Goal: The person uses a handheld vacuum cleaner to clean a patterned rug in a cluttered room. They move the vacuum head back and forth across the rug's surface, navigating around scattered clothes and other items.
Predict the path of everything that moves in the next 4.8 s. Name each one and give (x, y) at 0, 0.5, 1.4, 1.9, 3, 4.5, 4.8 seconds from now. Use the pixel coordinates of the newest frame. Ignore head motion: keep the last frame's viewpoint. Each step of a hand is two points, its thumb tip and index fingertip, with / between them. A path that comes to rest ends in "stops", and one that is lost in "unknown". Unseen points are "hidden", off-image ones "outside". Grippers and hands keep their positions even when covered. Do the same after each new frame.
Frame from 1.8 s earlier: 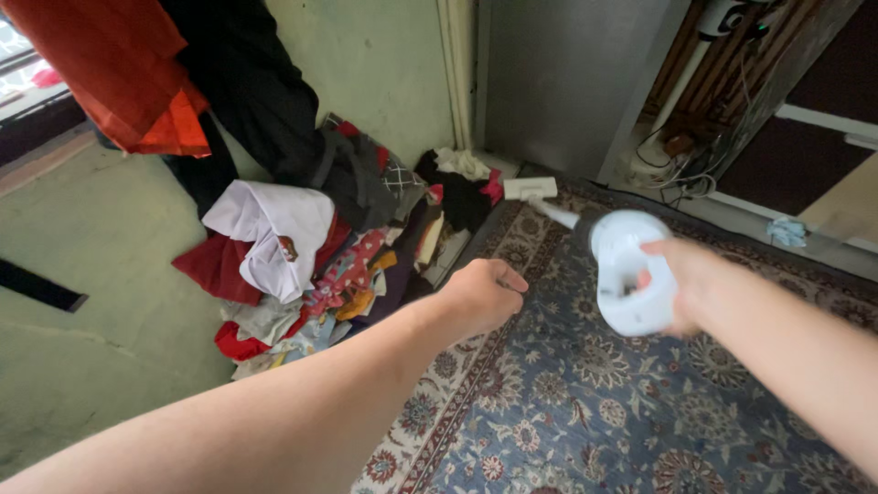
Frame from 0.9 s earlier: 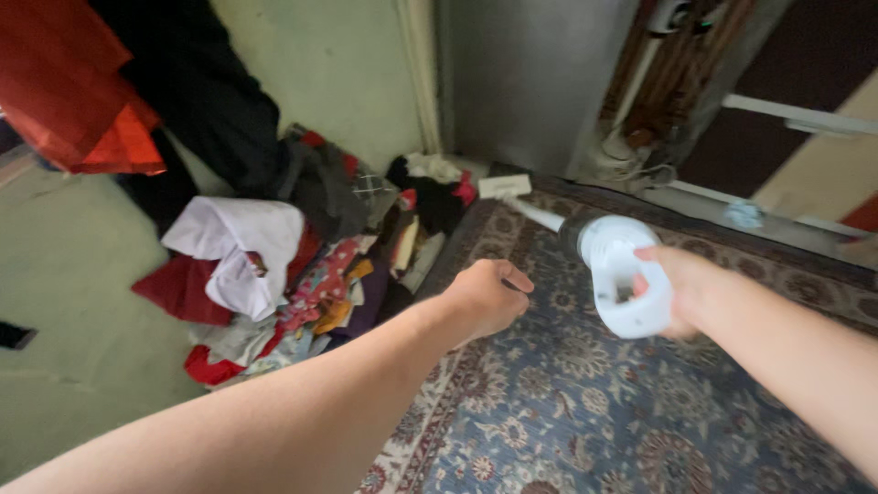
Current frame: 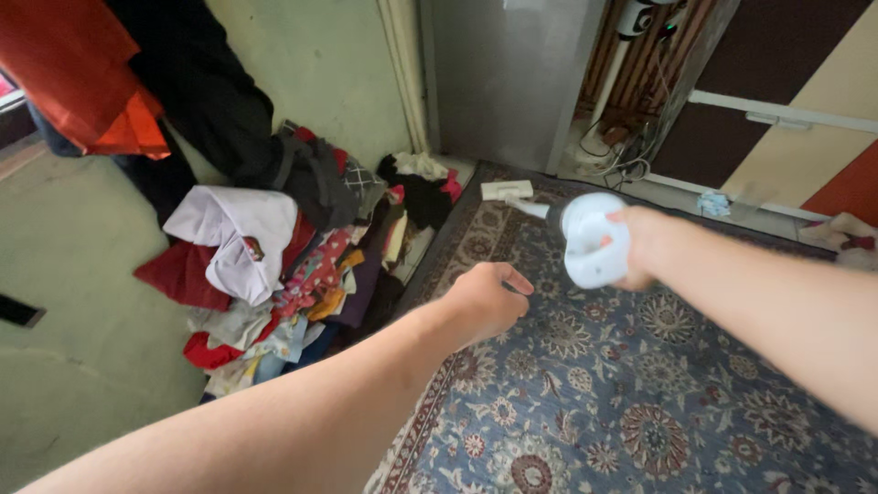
white handheld stick vacuum cleaner: (583, 226) (790, 385) outside (822, 468) hidden outside outside
left hand: (519, 309)/(524, 295) (680, 460)/(680, 432) outside outside unknown
right hand: (610, 218)/(608, 233) outside outside (871, 474)/(865, 482) unknown

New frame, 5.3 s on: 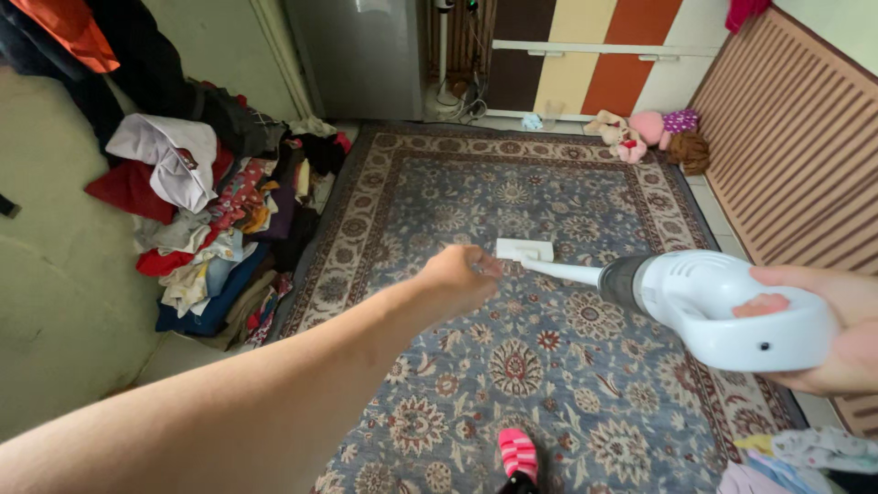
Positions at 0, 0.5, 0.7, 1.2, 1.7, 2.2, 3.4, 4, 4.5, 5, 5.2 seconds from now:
white handheld stick vacuum cleaner: (668, 288) (610, 170) (598, 137) (586, 123) (635, 207) (776, 473) outside hidden outside outside outside
left hand: (485, 292)/(494, 276) (503, 195)/(506, 189) (507, 167)/(510, 162) (510, 155)/(511, 151) (539, 204)/(540, 196) (604, 381)/(613, 364) outside unknown
right hand: (752, 277)/(767, 298) (635, 158)/(638, 166) (617, 124)/(619, 131) (603, 112)/(604, 119) (663, 207)/(661, 218) outside outside unknown

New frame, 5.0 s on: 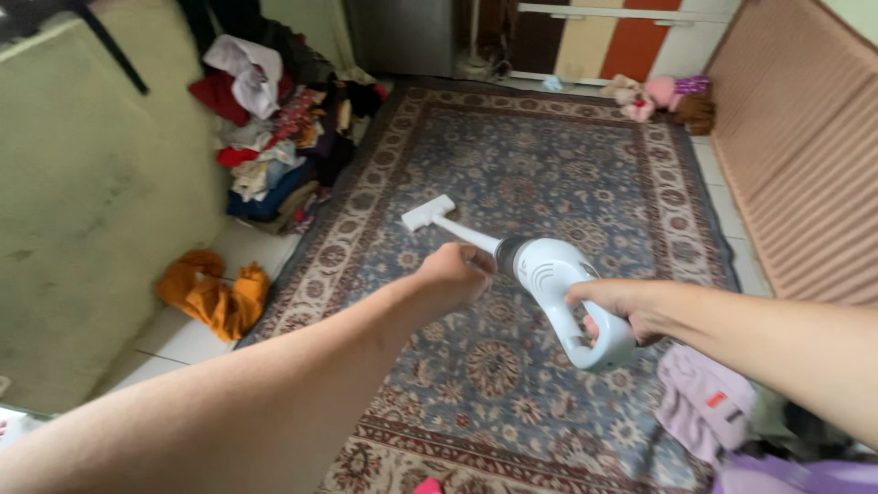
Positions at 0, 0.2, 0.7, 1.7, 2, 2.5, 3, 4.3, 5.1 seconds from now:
white handheld stick vacuum cleaner: (539, 268) (516, 254) (646, 404) (539, 356) (441, 269) (457, 272) (726, 402) (423, 182) (726, 399)
left hand: (484, 280)/(490, 275) (469, 279)/(480, 269) (546, 337)/(554, 322) (482, 310)/(486, 299) (402, 270)/(411, 257) (416, 275)/(427, 264) (584, 341)/(592, 330) (375, 223)/(378, 222) (579, 358)/(590, 345)
right hand: (567, 301)/(578, 315) (543, 289)/(548, 293) outside (621, 422)/(634, 432) (476, 304)/(484, 309) (500, 301)/(510, 303) outside (441, 187)/(450, 192) (853, 483)/(866, 492)

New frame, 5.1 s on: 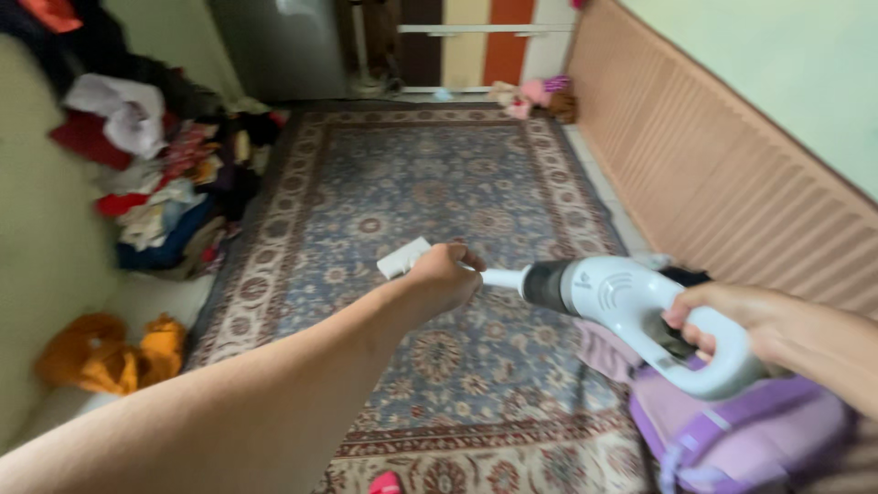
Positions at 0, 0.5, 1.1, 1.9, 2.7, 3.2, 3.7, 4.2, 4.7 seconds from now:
white handheld stick vacuum cleaner: (590, 290) (774, 435) (532, 274) (558, 210) (542, 160) (556, 105) (555, 99) (545, 82) (545, 54)
left hand: (479, 281)/(485, 270) (585, 355)/(591, 340) (460, 269)/(464, 262) (400, 193)/(407, 189) (454, 126)/(456, 127) (501, 80)/(501, 84) (502, 71)/(501, 74) (484, 52)/(488, 51) (487, 29)/(489, 31)
right hand: (670, 318)/(678, 322) outside (554, 294)/(561, 304) (607, 217)/(613, 227) (552, 166)/(555, 174) (565, 105)/(571, 112) (564, 100)/(565, 108) (556, 85)/(559, 93) (551, 55)/(554, 62)

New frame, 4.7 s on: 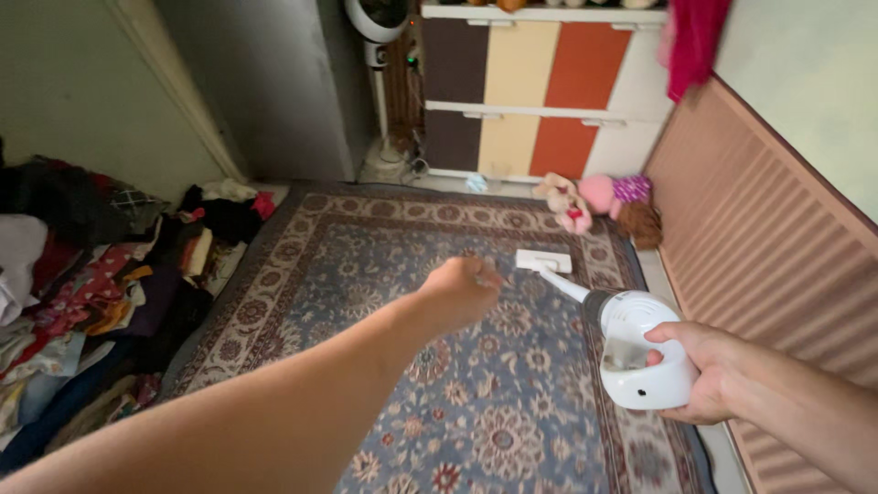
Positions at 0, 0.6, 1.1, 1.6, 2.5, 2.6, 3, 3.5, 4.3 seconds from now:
white handheld stick vacuum cleaner: (630, 324) (615, 201) (605, 265) (628, 455) (568, 242) (558, 220) (533, 201) (541, 367) (532, 342)
left hand: (491, 289)/(500, 282) (511, 212)/(507, 219) (506, 258)/(511, 246) (493, 355)/(506, 343) (472, 262)/(476, 256) (472, 255)/(477, 248) (475, 249)/(479, 243) (456, 330)/(455, 331) (421, 367)/(427, 351)
right hand: (644, 337)/(649, 344) (629, 202)/(633, 208) (616, 283)/(616, 291) outside (588, 272)/(593, 270) (575, 249)/(569, 250) (540, 216)/(536, 222) (576, 430)/(581, 433) (558, 358)/(579, 388)

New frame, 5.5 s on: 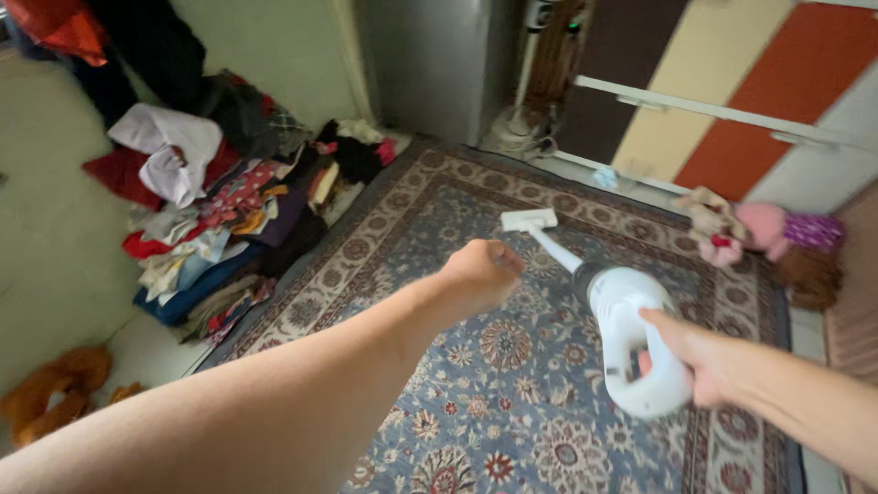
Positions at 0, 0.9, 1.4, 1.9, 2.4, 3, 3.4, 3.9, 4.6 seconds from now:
white handheld stick vacuum cleaner: (620, 302) (588, 249) (583, 152) (598, 216) (561, 183) (569, 491) outside (516, 491) outside
left hand: (508, 281)/(520, 270) (507, 250)/(511, 250) (502, 188)/(506, 185) (502, 182)/(508, 176) (487, 202)/(503, 195) (463, 440)/(481, 424) outside outside outside
right hand: (642, 312)/(638, 343) (608, 252)/(601, 278) (594, 142)/(591, 158) (619, 229)/(622, 249) (571, 180)/(566, 202) outside outside outside unknown

